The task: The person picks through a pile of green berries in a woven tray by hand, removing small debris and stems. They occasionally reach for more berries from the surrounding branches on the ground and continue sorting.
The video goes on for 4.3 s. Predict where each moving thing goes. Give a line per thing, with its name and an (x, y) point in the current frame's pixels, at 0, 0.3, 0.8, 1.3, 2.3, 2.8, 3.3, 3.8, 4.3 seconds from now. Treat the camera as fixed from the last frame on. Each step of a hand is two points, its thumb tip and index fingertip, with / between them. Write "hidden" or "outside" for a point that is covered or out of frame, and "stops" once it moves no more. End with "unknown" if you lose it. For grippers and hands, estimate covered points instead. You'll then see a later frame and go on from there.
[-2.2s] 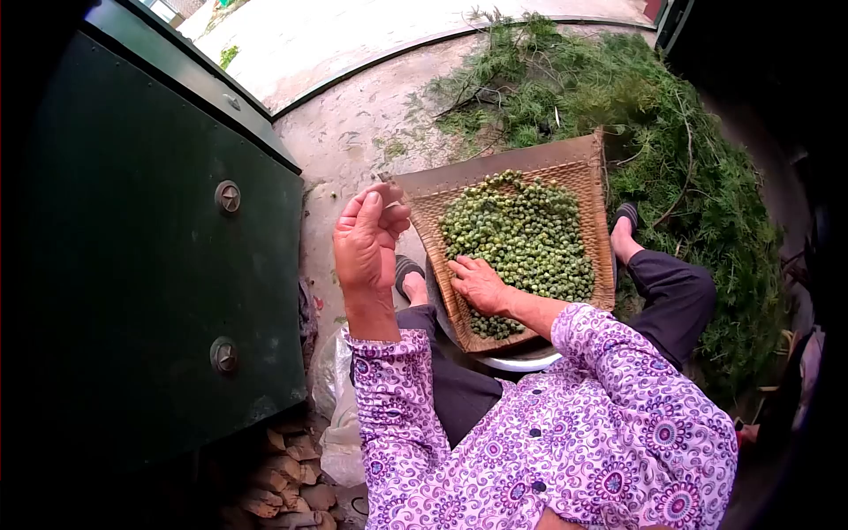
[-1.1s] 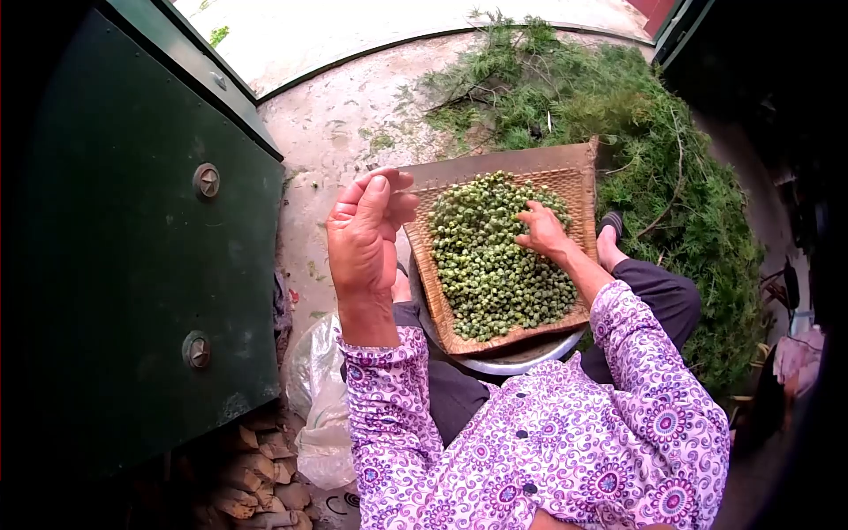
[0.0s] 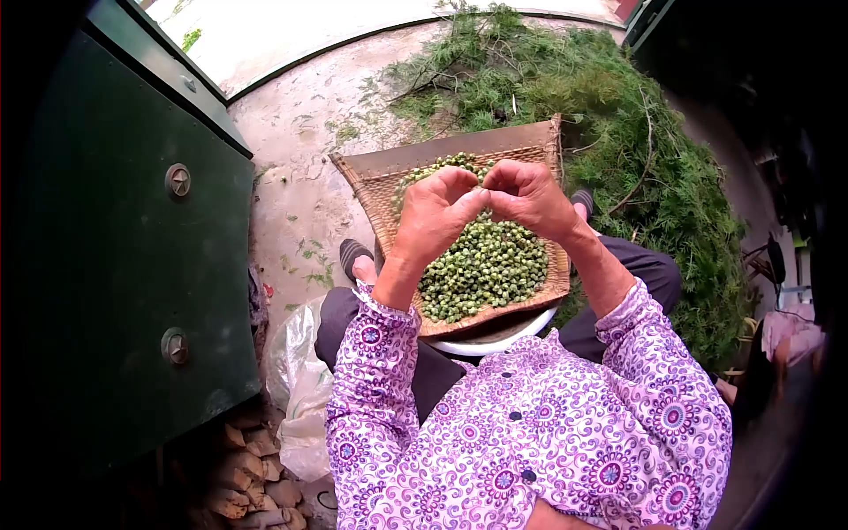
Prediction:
left hand: (481, 192)/(479, 188) (471, 215)/(469, 206) (443, 208)/(430, 185) (466, 213)/(455, 194) (464, 206)/(459, 171) (430, 192)/(420, 176) (433, 206)/(425, 190) (485, 229)/(482, 228) (480, 224)/(477, 214)
right hand: (485, 194)/(485, 194) (506, 202)/(507, 201) (494, 214)/(489, 212) (503, 210)/(502, 210) (585, 295)/(585, 292) (482, 291)/(473, 292) (457, 300)/(454, 297) (486, 237)/(481, 239) (542, 226)/(542, 229)

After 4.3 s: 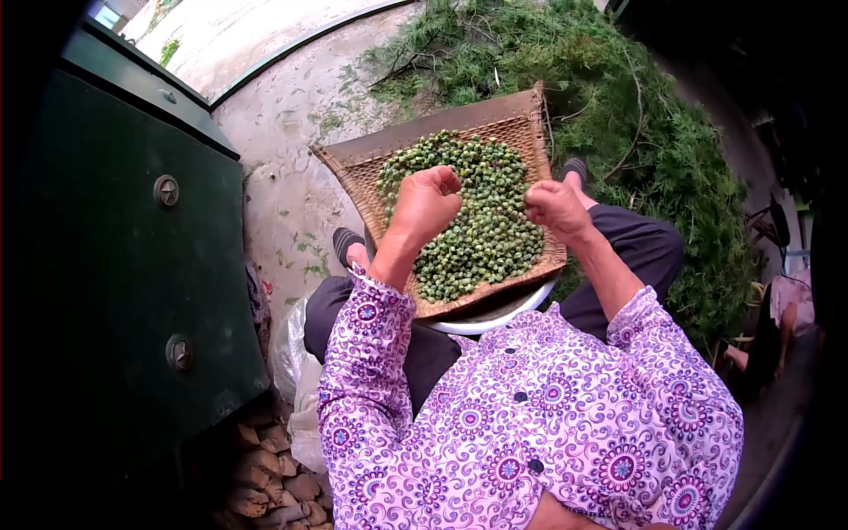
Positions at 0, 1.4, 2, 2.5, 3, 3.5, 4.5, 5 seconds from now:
left hand: (460, 199)/(457, 189) (418, 173)/(415, 160) (410, 163)/(406, 152) (429, 161)/(422, 153) (429, 158)/(422, 149) (423, 168)/(417, 160) (426, 188)/(419, 176) (430, 190)/(422, 178)
right hand: (528, 196)/(528, 199) (469, 214)/(492, 201) (474, 206)/(470, 195) (522, 216)/(523, 218) (526, 220)/(525, 218) (498, 212)/(496, 211) (487, 211)/(485, 213) (484, 211)/(485, 210)

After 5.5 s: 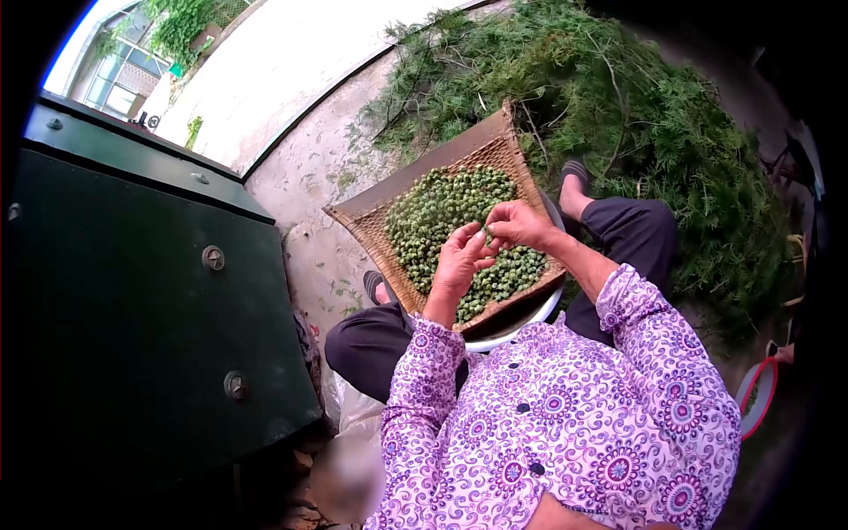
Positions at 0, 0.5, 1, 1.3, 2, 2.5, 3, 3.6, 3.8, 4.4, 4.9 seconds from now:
left hand: (479, 232)/(481, 225) (503, 251)/(499, 239) (438, 272)/(430, 267) (452, 262)/(448, 258) (441, 284)/(441, 287) (436, 277)/(432, 276) (439, 271)/(439, 274) (478, 212)/(478, 213) (397, 245)/(392, 242) (429, 221)/(427, 219) (442, 210)/(439, 210)
right hand: (490, 227)/(489, 228) (536, 192)/(533, 195) (593, 118)/(595, 118) (565, 113)/(574, 110) (549, 130)/(556, 125) (541, 139)/(547, 132) (538, 146)/(544, 140) (506, 205)/(499, 201) (513, 214)/(500, 207) (528, 153)/(519, 143) (532, 138)/(522, 130)

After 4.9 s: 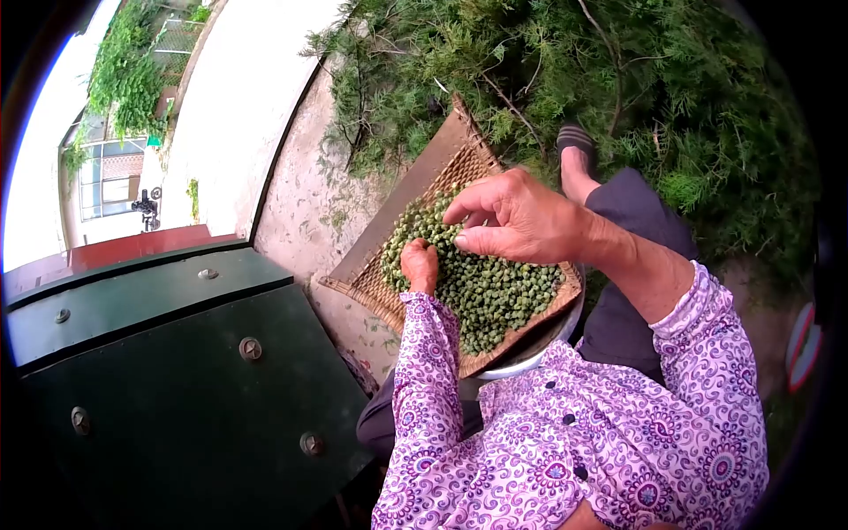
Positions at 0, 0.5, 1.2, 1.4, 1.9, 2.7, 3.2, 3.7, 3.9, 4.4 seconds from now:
left hand: (432, 245)/(430, 243) (439, 238)/(439, 235) (452, 230)/(447, 229) (465, 213)/(465, 211) (455, 229)/(455, 227) (457, 210)/(459, 207) (425, 266)/(427, 263) (452, 255)/(452, 256) (458, 238)/(461, 249) (454, 262)/(453, 269)
right hand: (465, 244)/(455, 220) (480, 223)/(465, 201) (489, 213)/(478, 196) (486, 215)/(475, 199) (490, 209)/(479, 200) (487, 219)/(476, 187) (466, 260)/(460, 251) (469, 251)/(470, 232) (471, 240)/(471, 224) (478, 250)/(469, 226)

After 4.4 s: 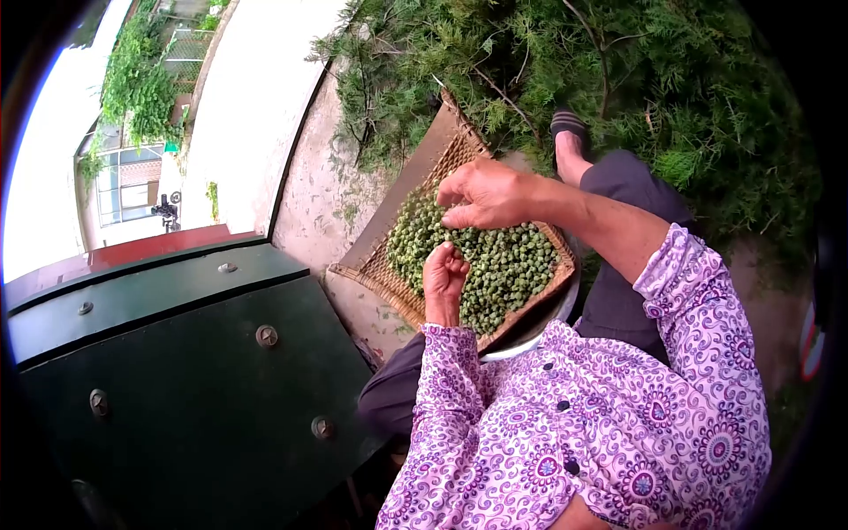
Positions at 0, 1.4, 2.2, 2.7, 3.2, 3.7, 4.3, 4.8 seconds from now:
left hand: (447, 242)/(446, 250) (463, 212)/(459, 211) (459, 218)/(459, 209) (454, 221)/(453, 216) (479, 206)/(475, 203) (444, 224)/(443, 220) (437, 240)/(437, 237) (445, 236)/(444, 235)
right hand: (450, 222)/(445, 202) (451, 204)/(449, 191) (448, 205)/(443, 196) (449, 207)/(444, 196) (451, 205)/(447, 191) (457, 232)/(444, 215) (446, 243)/(449, 233) (457, 223)/(450, 204)

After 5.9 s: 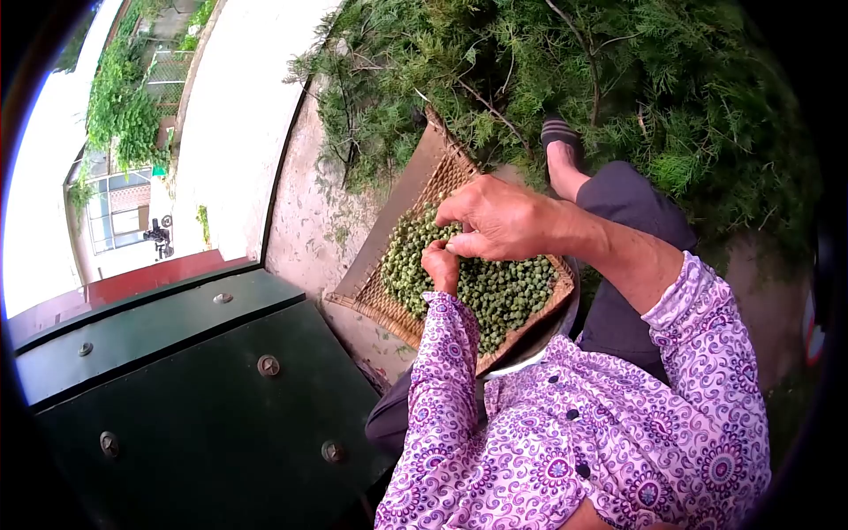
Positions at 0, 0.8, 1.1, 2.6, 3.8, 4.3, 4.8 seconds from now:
left hand: (453, 239)/(450, 237) (470, 246)/(470, 249) (467, 245)/(467, 248) (347, 395)/(327, 393) (300, 380)/(294, 364) stops
right hand: (456, 245)/(447, 220) (457, 251)/(447, 228) (458, 248)/(447, 222) (460, 321)/(448, 296) (433, 294)/(433, 291) (480, 278)/(462, 263) (443, 307)/(444, 307)

